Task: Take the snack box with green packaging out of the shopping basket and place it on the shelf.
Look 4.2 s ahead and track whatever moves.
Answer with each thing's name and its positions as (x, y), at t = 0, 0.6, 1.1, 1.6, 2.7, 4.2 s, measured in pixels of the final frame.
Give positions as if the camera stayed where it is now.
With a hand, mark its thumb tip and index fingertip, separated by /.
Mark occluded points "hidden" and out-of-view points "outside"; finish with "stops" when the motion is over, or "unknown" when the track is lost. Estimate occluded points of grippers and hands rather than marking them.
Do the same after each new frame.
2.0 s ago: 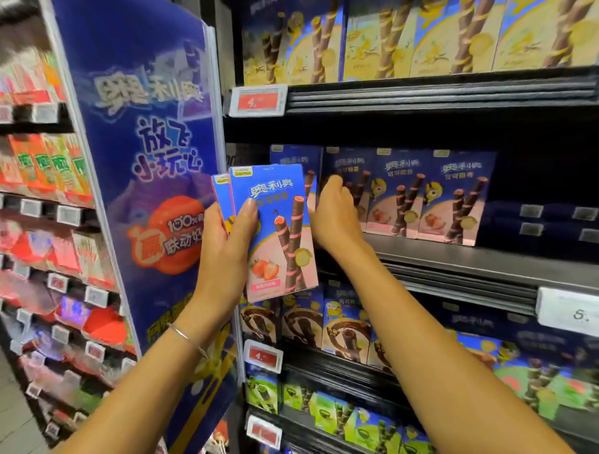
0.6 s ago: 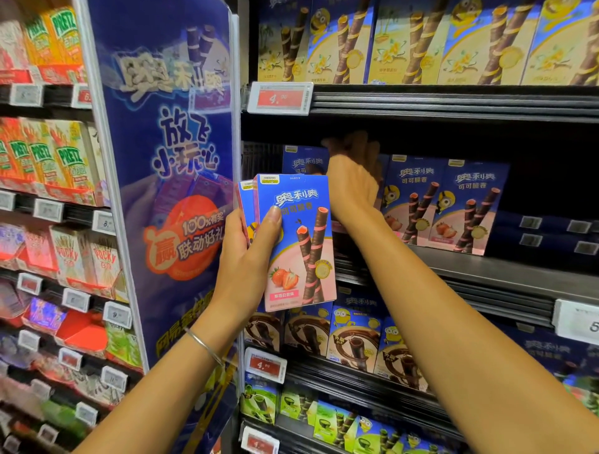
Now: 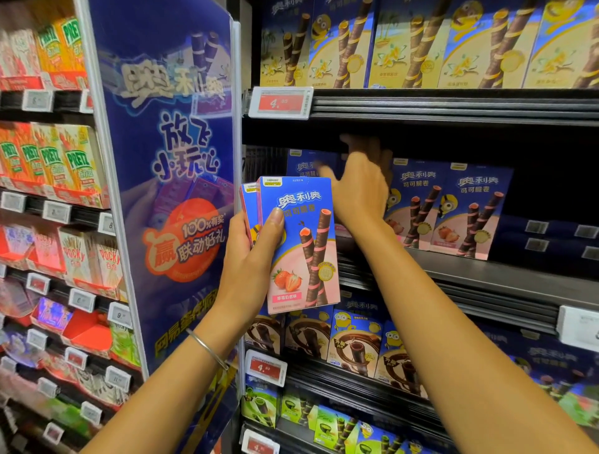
blue and pink strawberry wafer roll box: (299, 243) (342, 241) (420, 199) (393, 206) (366, 199) (421, 197)
blue and pink strawberry wafer roll box: (250, 206) (274, 194) (296, 239) (299, 243) (302, 239) (419, 208)
left hand: (281, 210)/(277, 214) (285, 203)/(298, 208) (264, 207)/(285, 217) (268, 211)/(286, 222) (272, 204)/(285, 212) (318, 194)/(308, 190)
right hand: (325, 162)/(345, 166) (336, 230)/(337, 221) (410, 201)/(414, 196) (385, 201)/(410, 166) (366, 198)/(386, 178) (432, 196)/(464, 195)

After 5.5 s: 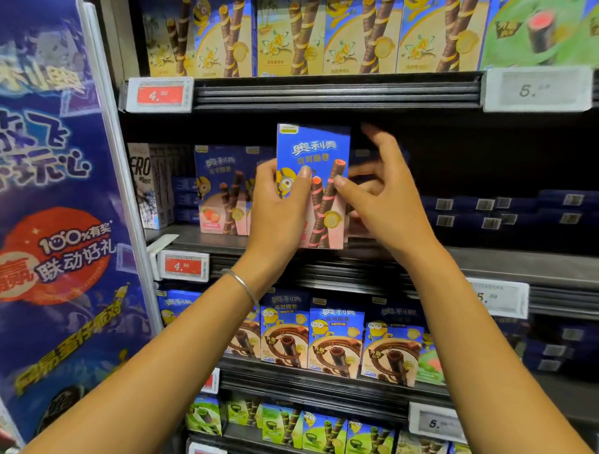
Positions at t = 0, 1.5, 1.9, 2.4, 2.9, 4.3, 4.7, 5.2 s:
blue and pink strawberry wafer roll box: (257, 183) (272, 192) (271, 192) (272, 192) (272, 192) hidden hidden hidden
blue and pink strawberry wafer roll box: (313, 187) (381, 197) (382, 196) (382, 197) (390, 199) hidden hidden hidden
left hand: (301, 169)/(292, 165) (284, 203)/(200, 173) (287, 207)/(205, 177) (271, 191)/(188, 173) (288, 192)/(250, 175) outside outside outside
right hand: (336, 177)/(361, 134) (386, 204)/(401, 202) (384, 206)/(398, 204) (384, 195)/(395, 199) (430, 189)/(435, 176) outside outside outside

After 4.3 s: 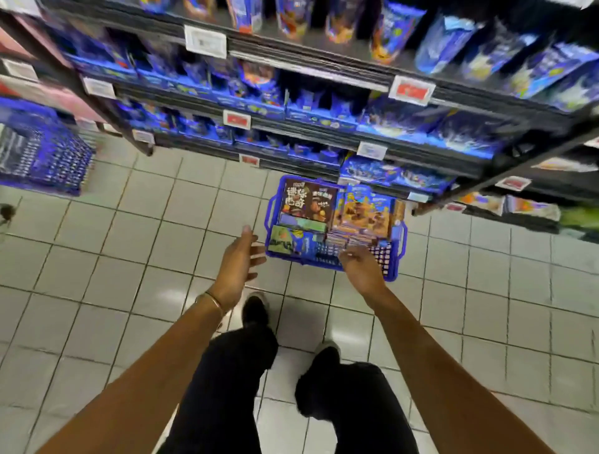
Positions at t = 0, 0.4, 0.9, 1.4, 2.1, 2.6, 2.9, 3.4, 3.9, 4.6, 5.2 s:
blue and green wafer roll box: (302, 224) (303, 224) (306, 221) (292, 208) (290, 207) (291, 206) (299, 208) hidden hidden hidden hidden
blue and green wafer roll box: (291, 242) (291, 242) (291, 242) (291, 242) (300, 243) (310, 242) (313, 228) (305, 215) (289, 207) (292, 216) (296, 220)
blue and green wafer roll box: hidden hidden hidden hidden hidden (290, 282) (290, 282) (290, 282) (293, 254) (306, 281) (304, 276)
left hand: (246, 225)/(260, 237) (269, 203)/(283, 214) (301, 213)/(298, 206) (291, 213)/(287, 205) (289, 208)/(284, 205) (286, 202)/(285, 207) (302, 215)/(301, 214) (304, 217)/(301, 208) (290, 209)/(285, 202) (285, 206)/(290, 219) (313, 232)/(316, 225)
right hand: (339, 254)/(339, 255) (322, 235)/(318, 217) (318, 219)/(321, 211) (316, 221)/(317, 220) (302, 254)/(314, 229) (322, 236)/(325, 226) (323, 213)/(326, 219) (330, 208)/(330, 199) (303, 241)/(307, 241) (324, 223)/(328, 219) (321, 211)/(321, 207)

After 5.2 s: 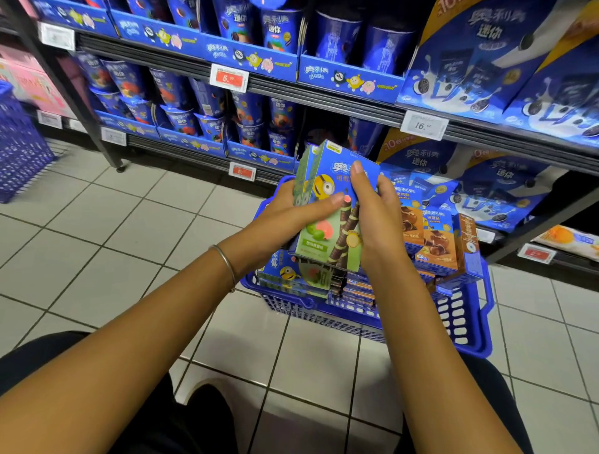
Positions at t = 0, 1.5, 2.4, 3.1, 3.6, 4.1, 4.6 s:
blue and green wafer roll box: (337, 206) (297, 182) (301, 180) (306, 182) (295, 158) hidden hidden
blue and green wafer roll box: (294, 273) (298, 269) (352, 172) (340, 178) (333, 180) outside hidden
left hand: (340, 201)/(346, 190) (297, 165)/(310, 174) (308, 165)/(297, 164) (345, 176)/(303, 160) (329, 192)/(308, 169) unknown
right hand: (356, 164)/(353, 170) (314, 272)/(329, 256) (359, 196)/(359, 186) (335, 207)/(334, 189) (331, 189)/(327, 188) unknown

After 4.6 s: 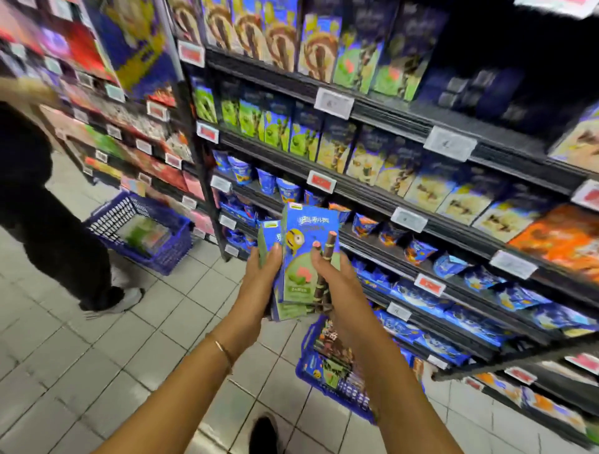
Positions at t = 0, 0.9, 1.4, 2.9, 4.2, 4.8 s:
blue and green wafer roll box: (271, 262) outside outside outside outside outside
blue and green wafer roll box: (310, 255) outside outside outside outside hidden
left hand: (280, 246)/(281, 238) outside outside outside outside outside
right hand: (307, 251)/(308, 246) outside outside outside outside outside

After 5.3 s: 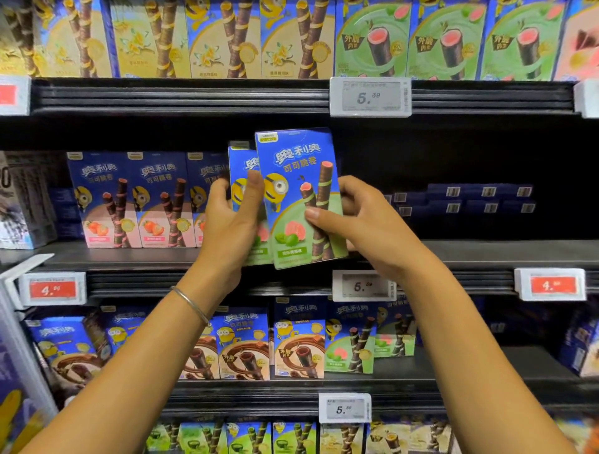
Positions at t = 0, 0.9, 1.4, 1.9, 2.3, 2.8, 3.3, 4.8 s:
blue and green wafer roll box: hidden hidden hidden hidden hidden (312, 193) (318, 192) (326, 190)
blue and green wafer roll box: (245, 201) (275, 191) (282, 194) (294, 194) (315, 196) (383, 186) (409, 187) (408, 191)
blue and green wafer roll box: (301, 198) (346, 192) (361, 190) stops
left hand: (249, 165)/(252, 181) (269, 167)/(259, 182) (274, 168)/(266, 182) (288, 169)/(279, 179) (308, 168)/(296, 181) (297, 180)/(294, 184) (301, 182)/(299, 178) (307, 175)/(310, 179)

